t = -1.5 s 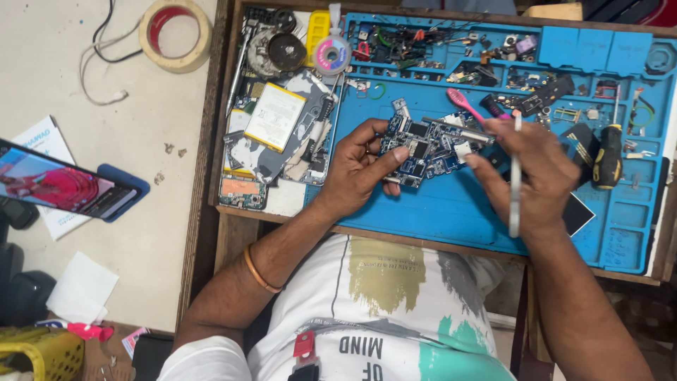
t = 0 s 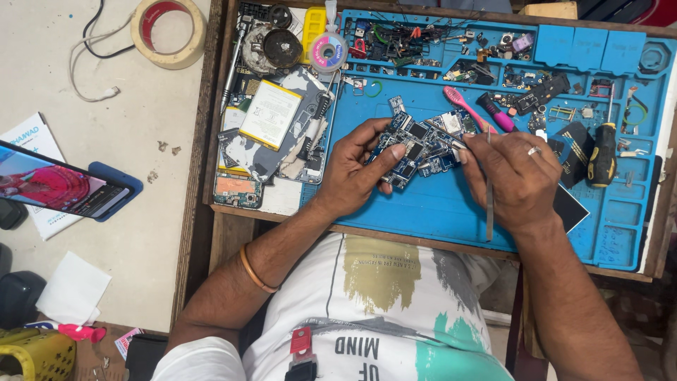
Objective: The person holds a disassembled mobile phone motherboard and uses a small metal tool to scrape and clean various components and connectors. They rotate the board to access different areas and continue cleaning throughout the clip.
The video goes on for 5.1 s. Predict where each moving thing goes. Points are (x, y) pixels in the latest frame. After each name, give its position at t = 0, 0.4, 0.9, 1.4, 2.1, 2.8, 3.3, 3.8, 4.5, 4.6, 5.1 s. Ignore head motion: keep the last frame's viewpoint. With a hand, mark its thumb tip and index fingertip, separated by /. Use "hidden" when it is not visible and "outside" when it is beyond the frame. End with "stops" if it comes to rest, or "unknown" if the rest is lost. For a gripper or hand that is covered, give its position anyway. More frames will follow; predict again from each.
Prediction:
blue L-shaped phone motherboard: (410, 147) (409, 151) (408, 145) (414, 143) (432, 112) (430, 119) (428, 119) (431, 120) stops
metal tweezers: (490, 185) (479, 188) (492, 183) (504, 178) (519, 169) (517, 176) (516, 177) (527, 173) stops
left hand: (399, 151)/(403, 123) (400, 152)/(404, 127) (393, 140)/(406, 125) (372, 123)/(406, 131) (389, 146)/(385, 99) (392, 148)/(389, 120) (385, 143)/(384, 116) (378, 132)/(390, 119) (394, 155)/(396, 126) (393, 152)/(398, 132) (393, 154)/(392, 145)
right hand: (463, 148)/(468, 139) (461, 153)/(464, 140) (466, 145)/(470, 140) (475, 142)/(481, 134) (493, 128)/(501, 122) (490, 134)/(496, 126) (485, 142)/(491, 132) (496, 132)/(494, 128) (495, 128)/(493, 131) (497, 131)/(494, 130) (492, 131)/(495, 124)

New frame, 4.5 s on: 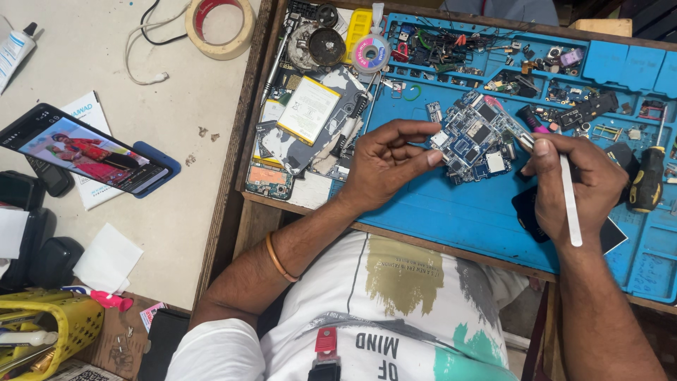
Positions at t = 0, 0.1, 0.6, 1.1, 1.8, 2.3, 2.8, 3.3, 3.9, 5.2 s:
blue L-shaped phone motherboard: (473, 130) (473, 130) (472, 130) (471, 131) (445, 176) (439, 168) (446, 173) (448, 177) (449, 175) (445, 142)
metal tweezers: (568, 185) (568, 187) (565, 189) (567, 188) (547, 194) (543, 196) (549, 199) (550, 201) (549, 198) (567, 206)
left hand: (430, 158)/(435, 129) (430, 156)/(437, 136) (429, 157)/(428, 149) (424, 143)/(435, 140) (437, 154)/(451, 143) (430, 141)/(450, 135) (431, 140)/(459, 142) (437, 153)/(455, 149) (432, 146)/(453, 150) (427, 141)/(436, 114)
right hand: (538, 139)/(534, 143) (540, 142)/(536, 142) (535, 142)/(538, 135) (537, 144)/(536, 143) (514, 154)/(510, 154) (498, 165)/(509, 153) (504, 164)/(514, 164) (505, 167)/(518, 162) (504, 164)/(516, 162) (533, 153)/(534, 163)

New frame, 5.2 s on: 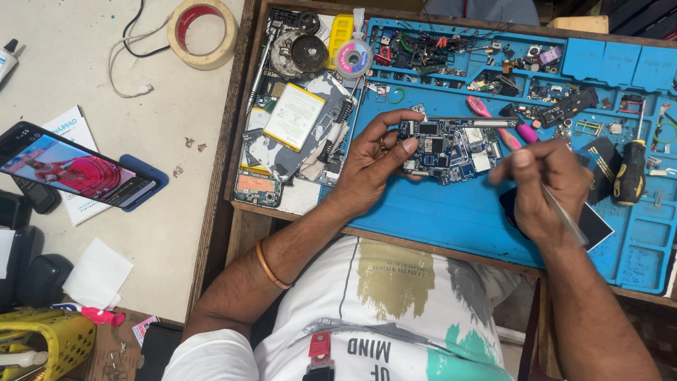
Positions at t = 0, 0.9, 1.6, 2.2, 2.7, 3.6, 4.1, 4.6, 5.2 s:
blue L-shaped phone motherboard: (431, 144) (426, 137) (429, 140) (434, 143) (437, 148) (443, 151) (438, 149) (442, 157) (441, 157)
metal tweezers: (552, 203) (511, 163) (513, 163) (536, 166) (548, 170) (580, 154) (533, 182) (502, 183) (480, 191)
left hand: (412, 143)/(420, 116) (408, 132)/(415, 104) (410, 136)/(419, 108) (419, 151)/(425, 121) (420, 156)/(428, 132) (424, 158)/(434, 135) (422, 153)/(428, 122) (426, 162)/(436, 134) (428, 160)/(436, 131)
right hand: (517, 151)/(519, 161) (496, 162)/(499, 147) (500, 159)/(499, 145) (520, 156)/(523, 144) (522, 160)/(525, 152) (554, 140)/(551, 138) (520, 171)/(504, 154) (490, 174)/(481, 156) (470, 181)/(461, 168)

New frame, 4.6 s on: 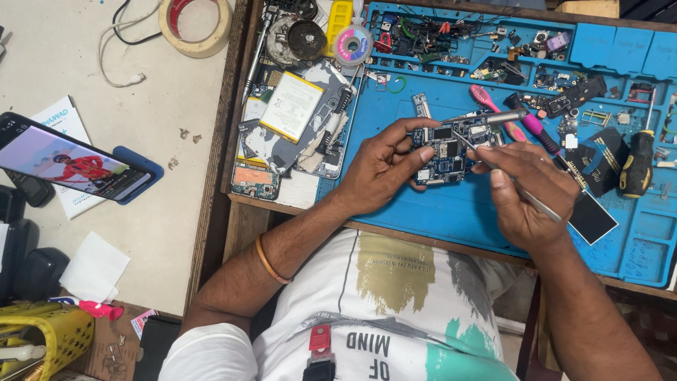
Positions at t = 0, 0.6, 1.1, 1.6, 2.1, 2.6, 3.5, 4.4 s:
metal tweezers: (506, 176) (483, 184) (513, 178) (526, 180) (518, 183) (508, 174) (473, 185) (472, 187)
left hand: (427, 154)/(437, 125) (429, 153)/(438, 122) (428, 155)/(439, 125) (433, 161)/(443, 137) (436, 168)/(447, 143) (425, 153)/(434, 127) (435, 165)/(440, 121) (426, 154)/(432, 120)
right hand: (493, 167)/(484, 148) (472, 174)/(463, 161) (499, 167)/(491, 154) (511, 166)/(501, 154) (504, 168)/(494, 159) (494, 163)/(487, 151) (461, 175)/(458, 161) (461, 176)/(453, 163)

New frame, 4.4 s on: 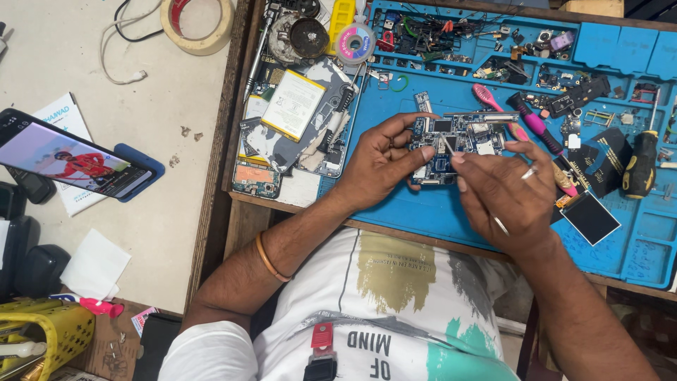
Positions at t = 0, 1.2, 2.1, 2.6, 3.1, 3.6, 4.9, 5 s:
blue L-shaped phone motherboard: (440, 146) (433, 131) (439, 139) (442, 148) (442, 141) (447, 131) (443, 135) (443, 135)
metal tweezers: (475, 185) (490, 182) (507, 178) (502, 191) (504, 179) (480, 186) (499, 172) (499, 172)
left hand: (429, 151)/(436, 117) (419, 138)/(422, 104) (429, 150)/(436, 114) (436, 159)/(446, 135) (431, 151)/(436, 112) (432, 153)/(436, 101) (421, 145)/(427, 105) (422, 144)/(427, 104)
right hand: (464, 174)/(457, 161) (479, 170)/(473, 164) (495, 166)/(491, 160) (486, 176)/(483, 173) (490, 166)/(484, 162) (468, 172)/(464, 162) (488, 162)/(482, 154) (488, 163)/(482, 154)

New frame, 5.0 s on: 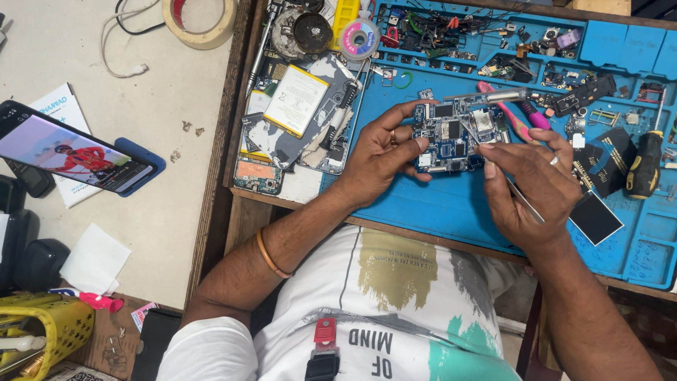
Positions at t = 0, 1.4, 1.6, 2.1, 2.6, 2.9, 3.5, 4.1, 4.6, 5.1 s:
blue L-shaped phone motherboard: (445, 132) (444, 126) (440, 121) (445, 125) (443, 129) (448, 150) (449, 152) (442, 159) (438, 163) (455, 141)
metal tweezers: (501, 170) (505, 188) (505, 188) (514, 170) (513, 176) (551, 151) (544, 150) (535, 158) (532, 164) (555, 155)
left hand: (424, 141)/(430, 101) (423, 140)/(430, 106) (421, 134)/(424, 98) (422, 135)/(422, 85) (424, 136)/(422, 85) (427, 155)/(440, 106) (427, 153)/(444, 107) (424, 136)/(436, 122) (423, 139)/(434, 125) (415, 130)/(434, 112)
right hand: (491, 161)/(485, 152) (481, 171)/(474, 170) (484, 168)/(478, 167) (480, 155)/(488, 142) (488, 166)/(503, 153) (526, 150)/(532, 132) (508, 148)/(528, 127) (498, 153)/(518, 131) (493, 159)/(513, 139) (517, 146)/(539, 131)

